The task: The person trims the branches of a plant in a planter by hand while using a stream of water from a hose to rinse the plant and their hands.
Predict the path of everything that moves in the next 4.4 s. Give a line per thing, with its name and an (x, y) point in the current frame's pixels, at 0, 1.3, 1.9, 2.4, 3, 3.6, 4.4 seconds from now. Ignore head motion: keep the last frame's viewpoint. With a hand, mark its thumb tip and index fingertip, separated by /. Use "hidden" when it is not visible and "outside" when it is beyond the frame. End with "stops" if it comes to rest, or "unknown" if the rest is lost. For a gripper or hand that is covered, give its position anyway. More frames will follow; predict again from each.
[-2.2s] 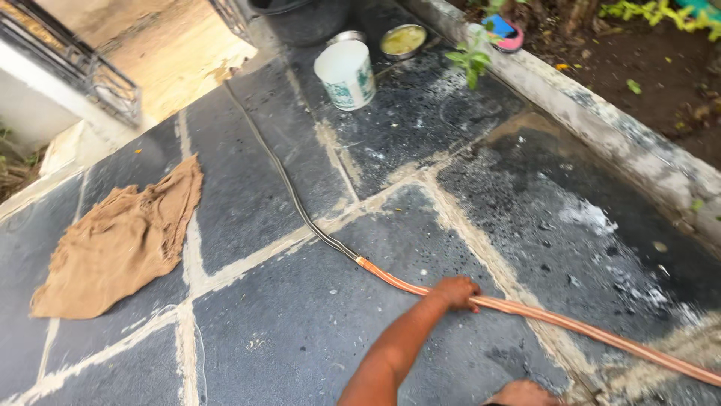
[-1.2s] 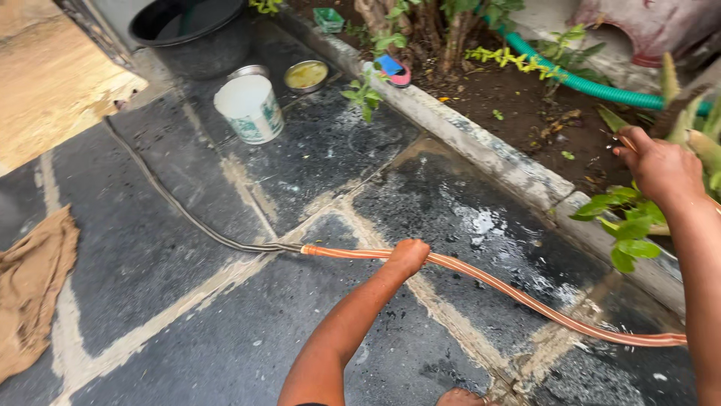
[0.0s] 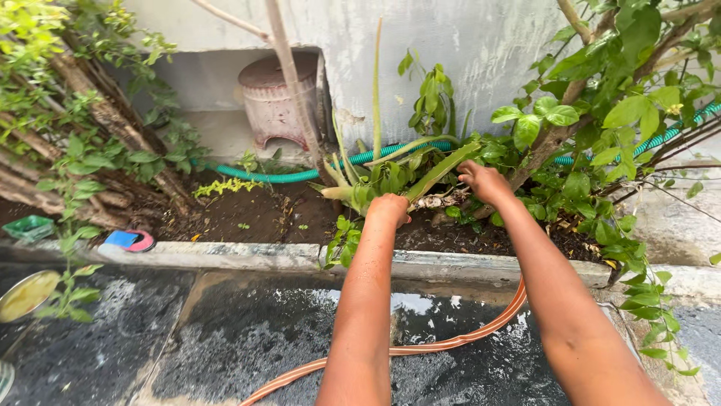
orange striped garden hose: (456, 342) (499, 348) (523, 344) (524, 343) stops
left hand: (409, 220)/(402, 210) (481, 241)/(486, 213) (521, 252)/(537, 220) (512, 250)/(520, 220) (515, 249)/(517, 218) (517, 247)/(513, 214) (511, 250)/(510, 216)
right hand: (459, 174)/(461, 163) (545, 189)/(550, 178) (544, 198)/(547, 189) (549, 195)/(553, 187) (549, 199)/(552, 191) (539, 215)/(539, 203) (558, 196)/(562, 187)

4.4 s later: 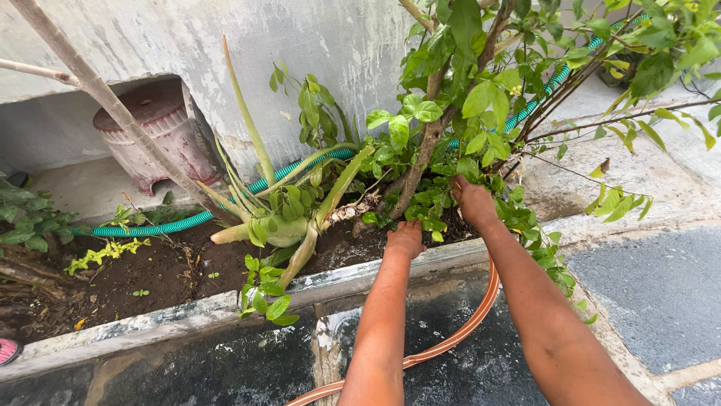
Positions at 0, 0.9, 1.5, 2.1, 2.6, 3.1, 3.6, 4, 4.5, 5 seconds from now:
orange striped garden hose: (458, 336) (456, 335) (459, 338) (457, 339) (454, 337) (453, 335) (445, 329) (446, 329) (448, 319) (453, 320)
left hand: (426, 250)/(419, 218) (411, 245)/(424, 235) (414, 248)/(425, 237) (416, 245)/(427, 235) (411, 245)/(424, 236) (409, 244)/(421, 235) (413, 232)/(410, 226) (408, 221)/(411, 211) (413, 217)/(418, 199) (418, 219)/(424, 200)
right hand: (452, 191)/(454, 181) (448, 189)/(450, 181) (449, 193)/(451, 186) (446, 190)/(448, 182) (452, 184)/(454, 176) (444, 184)/(446, 176) (444, 177)/(446, 167) (449, 173)/(452, 164) (455, 166)/(456, 156) (460, 167)/(462, 157)

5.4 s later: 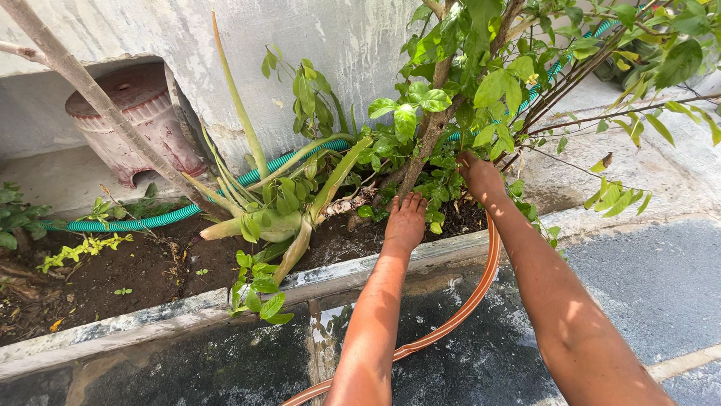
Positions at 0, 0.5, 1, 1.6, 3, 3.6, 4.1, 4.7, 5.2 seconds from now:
orange striped garden hose: (454, 321) (455, 323) (452, 324) (443, 328) (403, 345) (404, 344) (405, 343) (405, 343) (410, 342)
left hand: (416, 216)/(422, 198) (413, 218)/(420, 199) (408, 220)/(414, 203) (392, 250)/(386, 243) (356, 254)/(353, 232) (363, 251)/(360, 222) (364, 251)/(359, 222) (363, 250)/(362, 224) (365, 248)/(368, 224)
right hand: (458, 168)/(460, 158) (453, 173)/(456, 164) (443, 175)/(444, 165) (420, 181)/(420, 170) (377, 184)/(374, 175) (386, 181)/(383, 170) (387, 178)/(382, 165) (377, 181)/(375, 170) (395, 181)/(388, 171)

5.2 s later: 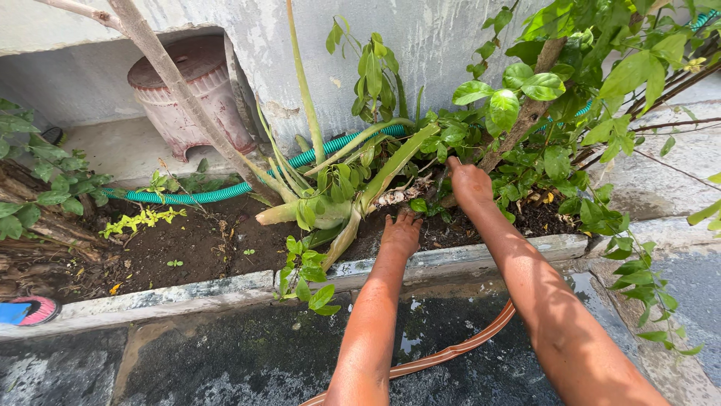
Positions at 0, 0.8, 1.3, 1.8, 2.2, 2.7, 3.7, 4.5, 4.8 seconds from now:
right hand: (458, 174)/(451, 163) (463, 181)/(455, 169) (450, 178)/(450, 175) (450, 177)/(455, 176) (456, 177)/(460, 172) (449, 171)/(456, 171) (460, 182)/(452, 178) (460, 183)/(455, 188) (461, 187)/(458, 190)

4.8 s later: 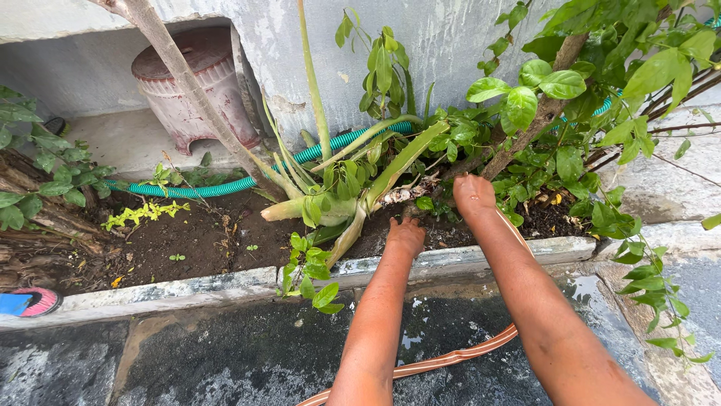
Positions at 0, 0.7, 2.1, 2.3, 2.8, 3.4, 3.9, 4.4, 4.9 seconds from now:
orange striped garden hose: (469, 353) (470, 352) (455, 356) (449, 358) (427, 364) (421, 364) (418, 371) (413, 379) (409, 378)
small leafy green branch: (309, 272) (309, 272) (309, 272) (309, 272) (309, 272) (309, 272) (296, 266) (326, 272) (341, 253)
left hand: (421, 248)/(423, 230) (421, 247)/(422, 230) (404, 249)/(406, 235) (398, 251)/(399, 236) (368, 255)/(369, 242) (352, 261)/(353, 237) (343, 257)/(341, 233) (332, 263)/(314, 253) (326, 226)/(330, 222)
right hand: (466, 187)/(464, 190) (469, 183)/(461, 185) (413, 172)/(413, 168) (399, 175)/(399, 170) (363, 183)/(365, 179) (339, 202)/(340, 196) (333, 236)/(332, 228) (311, 245)/(309, 237) (317, 247)/(315, 237)

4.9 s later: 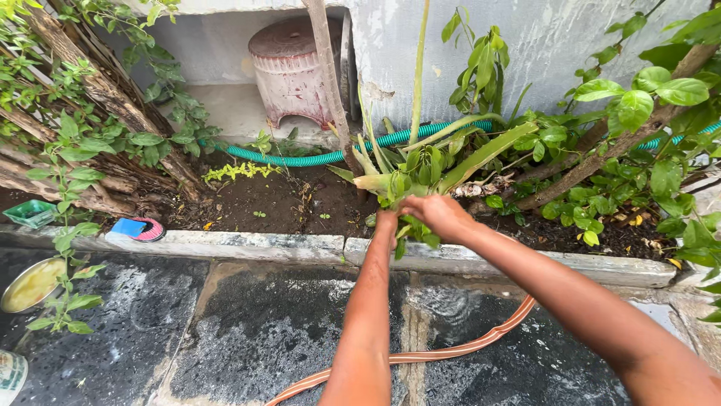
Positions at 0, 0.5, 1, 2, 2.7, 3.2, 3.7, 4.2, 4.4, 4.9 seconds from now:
orange striped garden hose: (475, 344) (495, 338) (505, 337) (508, 340) (508, 328) (512, 324) (514, 323) (514, 324) (514, 325) (506, 315)
small leafy green branch: (415, 228) (424, 189) (424, 180) (416, 193) (390, 247) stops
left hand: (399, 204)/(402, 201) (432, 188)/(427, 183) (435, 180)/(431, 181) (432, 221)/(410, 223) (496, 157)/(487, 139) (524, 134)/(511, 111) (538, 145)/(518, 109) (540, 144)/(517, 108) (531, 144)/(510, 112) (510, 184)/(515, 170)
right hand: (404, 213)/(401, 206) (446, 189)/(445, 182) (457, 193)/(454, 187) (478, 180)/(477, 173) (505, 144)/(504, 133) (505, 148)/(506, 134) (503, 154)/(506, 139) (508, 155)/(511, 138) (513, 154)/(512, 140) (514, 135)/(511, 123)

